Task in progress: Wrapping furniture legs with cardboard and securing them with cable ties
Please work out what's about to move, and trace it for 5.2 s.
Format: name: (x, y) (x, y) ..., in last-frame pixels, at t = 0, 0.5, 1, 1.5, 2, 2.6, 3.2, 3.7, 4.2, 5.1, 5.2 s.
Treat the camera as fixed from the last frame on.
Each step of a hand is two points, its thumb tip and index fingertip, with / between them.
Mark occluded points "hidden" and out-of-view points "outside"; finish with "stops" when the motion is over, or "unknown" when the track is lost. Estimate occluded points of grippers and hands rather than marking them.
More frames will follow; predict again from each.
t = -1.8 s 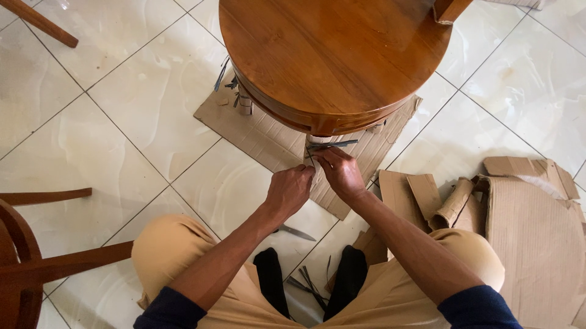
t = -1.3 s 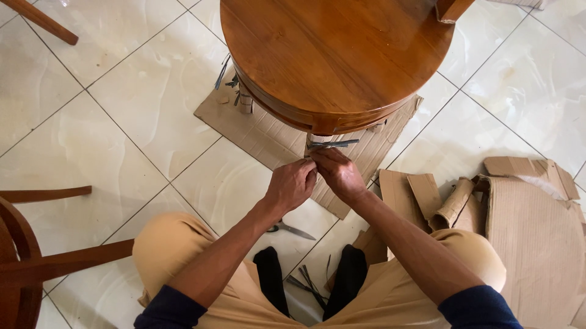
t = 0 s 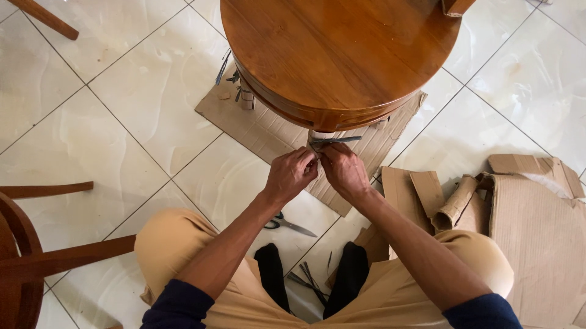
thin black tie strip: (316, 154) (319, 152) (323, 151) (321, 149) (323, 150) (324, 147) (324, 146) (326, 150) (322, 147) (328, 146) (329, 147)
left hand: (317, 161)/(314, 164) (315, 158)/(313, 154) (323, 150)/(320, 155) (311, 150)/(311, 150) (305, 147)/(303, 148) (310, 146)/(309, 148) (323, 150)/(319, 151) (322, 156)/(321, 158) (323, 150)/(319, 150) stops
right hand: (322, 157)/(320, 153) (323, 154)/(325, 156) (328, 156)/(327, 158) (334, 149)/(332, 153) (341, 143)/(337, 145) (343, 141)/(340, 143) (344, 141)/(343, 140) (343, 141)/(337, 141) (339, 134)/(341, 134) (328, 155)/(325, 156) (330, 156)/(327, 155)

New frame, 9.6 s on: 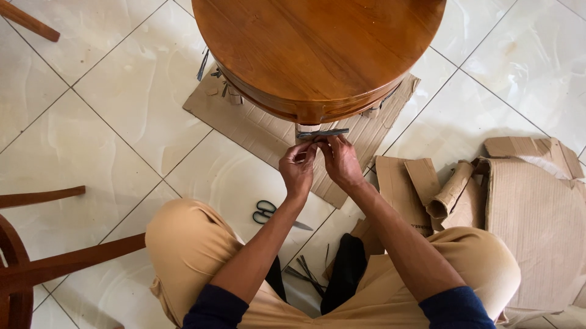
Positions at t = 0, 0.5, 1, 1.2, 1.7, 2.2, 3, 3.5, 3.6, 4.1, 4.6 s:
thin black tie strip: (315, 143) (316, 144) (319, 143) (319, 143) (319, 143) (328, 135) stops
left hand: (315, 146)/(312, 141) (314, 147)/(314, 145) (315, 146)/(314, 146) (314, 146)/(312, 147) (315, 144)/(312, 146) (311, 149)/(313, 151) (174, 310)/(169, 307) outside outside outside outside
right hand: (319, 144)/(319, 142) (316, 144)/(318, 141) (326, 144)/(327, 145) (327, 145)/(327, 147) (327, 147)/(328, 149) (317, 157)/(323, 158) outside outside outside outside outside

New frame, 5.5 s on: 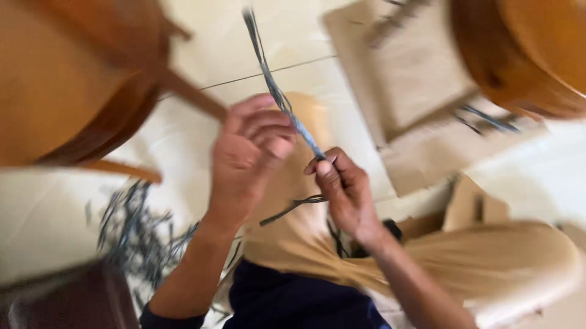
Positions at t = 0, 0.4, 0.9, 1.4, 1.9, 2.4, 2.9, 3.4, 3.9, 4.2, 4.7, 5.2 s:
dark grey tie strip: (298, 128) (424, 141) (484, 137) (438, 131) (450, 123) (447, 126) (446, 125) (450, 126) (445, 129) (448, 126) (456, 123) (443, 122)
dark grey tie strip: hidden (441, 194) (428, 178) stops
left hand: (292, 143)/(270, 96) (431, 148)/(426, 145) (386, 144)/(377, 123) (434, 115)/(439, 113) (435, 116)/(432, 120) (424, 125)/(423, 127) (445, 147)/(442, 150) (443, 122)/(454, 119) (443, 128)/(431, 133) (444, 122)/(437, 127) (443, 115)/(438, 117) (430, 111)/(426, 115)
right hand: (323, 164)/(308, 172) (445, 155)/(430, 160) (480, 145)/(478, 139) (464, 134)/(463, 132) (466, 140)/(466, 127) (462, 132)/(460, 128) (454, 131)/(452, 125) (449, 133)/(449, 128) (453, 134)/(454, 132) (459, 131)/(460, 129) (480, 130)/(473, 131) (477, 116)/(470, 121)

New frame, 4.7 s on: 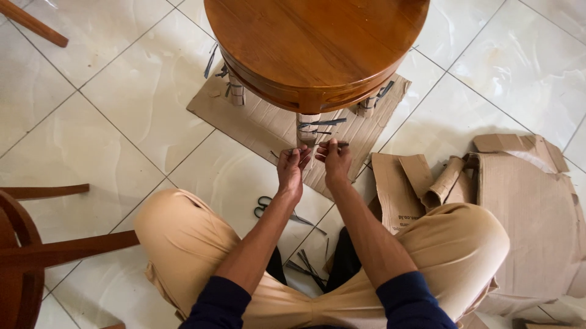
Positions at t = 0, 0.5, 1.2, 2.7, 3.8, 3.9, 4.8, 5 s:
left hand: (296, 149)/(295, 151) (290, 148)/(290, 153) (308, 152)/(305, 153) (309, 150)/(306, 149) stops
right hand: (335, 140)/(332, 143) (331, 128)/(329, 133) (339, 137)/(344, 131) (320, 143)/(316, 147) (316, 149)/(313, 156) (315, 149)/(312, 155) (316, 146)/(311, 148) (311, 146)/(309, 147)

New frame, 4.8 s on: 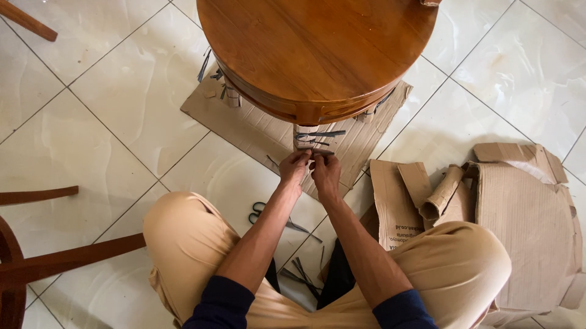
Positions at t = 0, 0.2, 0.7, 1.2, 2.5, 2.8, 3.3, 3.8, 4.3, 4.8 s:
dark grey tie strip: (295, 225) (295, 225) (295, 225) (295, 225) (290, 194) (293, 191) (297, 184) (310, 166) (306, 161) (303, 162)
left hand: (311, 151)/(308, 151) (311, 151)/(308, 151) (310, 154)/(305, 152) (310, 156)/(309, 151) (270, 169)/(268, 166) (277, 189)/(276, 186) (285, 189)/(284, 187) (294, 146)/(298, 136) (295, 153)/(296, 153) (291, 158)/(289, 159)
right hand: (317, 152)/(312, 153) (313, 151)/(311, 152) (315, 150)/(314, 152) (312, 152)/(310, 156) (293, 204)/(296, 203) (292, 210)/(297, 206) (302, 191)/(302, 188) (327, 150)/(324, 146) (322, 155)/(320, 153) (322, 163)/(316, 163)

